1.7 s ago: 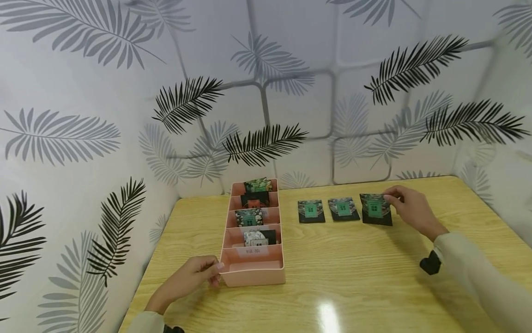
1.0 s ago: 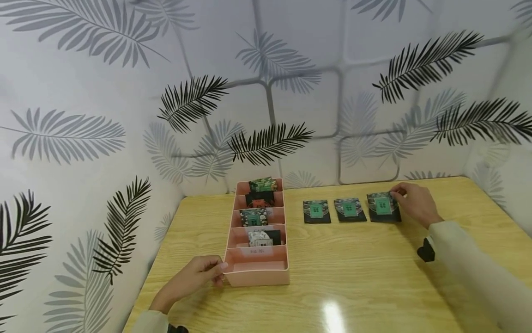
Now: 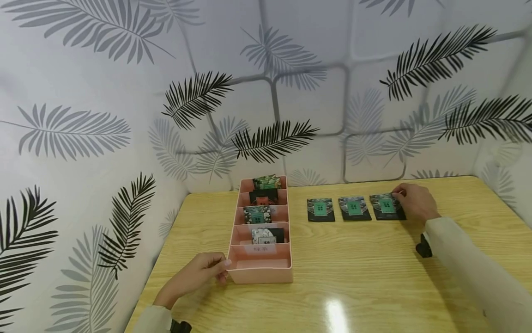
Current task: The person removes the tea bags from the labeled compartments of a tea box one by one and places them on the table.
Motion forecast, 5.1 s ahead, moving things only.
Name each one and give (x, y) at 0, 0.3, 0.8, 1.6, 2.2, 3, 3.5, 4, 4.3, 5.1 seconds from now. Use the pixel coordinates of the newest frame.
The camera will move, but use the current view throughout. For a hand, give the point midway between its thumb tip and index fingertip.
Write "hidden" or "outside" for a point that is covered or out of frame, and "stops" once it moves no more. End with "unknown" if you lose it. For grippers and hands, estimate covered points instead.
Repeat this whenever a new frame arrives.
right hand: (384, 192) (383, 193) (382, 190) (372, 187) (355, 187) (330, 193) (310, 200) (289, 213) (281, 222) (277, 227)

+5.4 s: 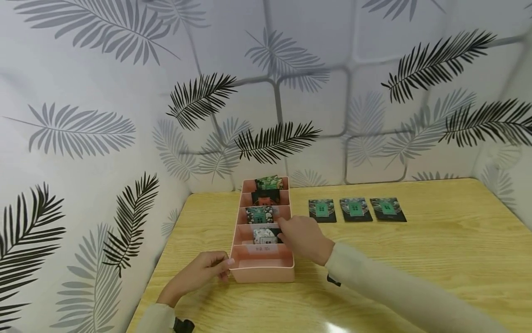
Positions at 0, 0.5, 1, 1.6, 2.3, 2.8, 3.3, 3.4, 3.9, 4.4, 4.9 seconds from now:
white and black tea bag: (268, 236) (261, 236) (253, 235) (256, 239) (261, 235) (270, 230) (277, 223) (278, 221) (290, 209) (306, 207) (324, 206)
right hand: (281, 229) (275, 228) (263, 224) (262, 232) (266, 225) (275, 218) (284, 213) (286, 212) (300, 202) (314, 201) (331, 200)

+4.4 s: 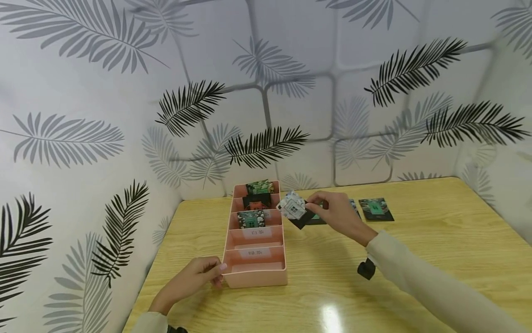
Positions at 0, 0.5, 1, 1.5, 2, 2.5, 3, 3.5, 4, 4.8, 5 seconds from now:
white and black tea bag: (296, 209) (314, 207) (331, 202) (352, 200) (375, 197) (395, 196) (405, 199) (409, 201) (409, 206) stops
right hand: (304, 203) (320, 202) (337, 198) (357, 195) (378, 193) (396, 193) (405, 194) (411, 198) (413, 204) (416, 205) (417, 201)

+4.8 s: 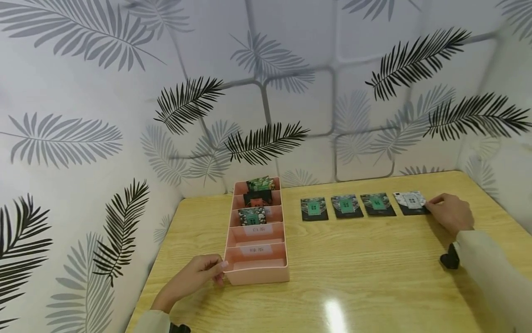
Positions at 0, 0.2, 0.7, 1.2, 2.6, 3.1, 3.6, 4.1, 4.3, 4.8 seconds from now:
right hand: (418, 200) (420, 196) (402, 190) (381, 187) (326, 187) (309, 188) (288, 190) (271, 198) (267, 203) (260, 205)

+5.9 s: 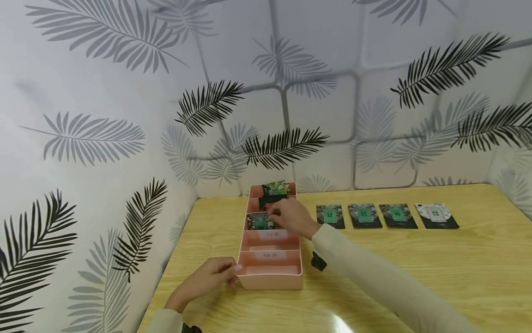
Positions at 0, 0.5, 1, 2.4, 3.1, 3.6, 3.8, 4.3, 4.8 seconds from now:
teal floral jasmine tea bag: (261, 222) (269, 212) (280, 207) (319, 215) (331, 229) (336, 242) (337, 244) (336, 247) (336, 249)
right hand: (269, 214) (281, 201) (292, 196) (328, 202) (338, 214) (341, 224) (341, 225) (338, 228) (336, 230)

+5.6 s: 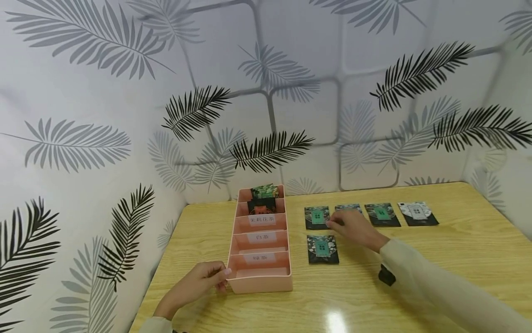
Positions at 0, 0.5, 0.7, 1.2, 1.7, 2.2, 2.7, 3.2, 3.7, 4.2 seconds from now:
right hand: (324, 222) (313, 216) (304, 214) (284, 206) (273, 202) (270, 199) (267, 203) (267, 202) (272, 195) (278, 191)

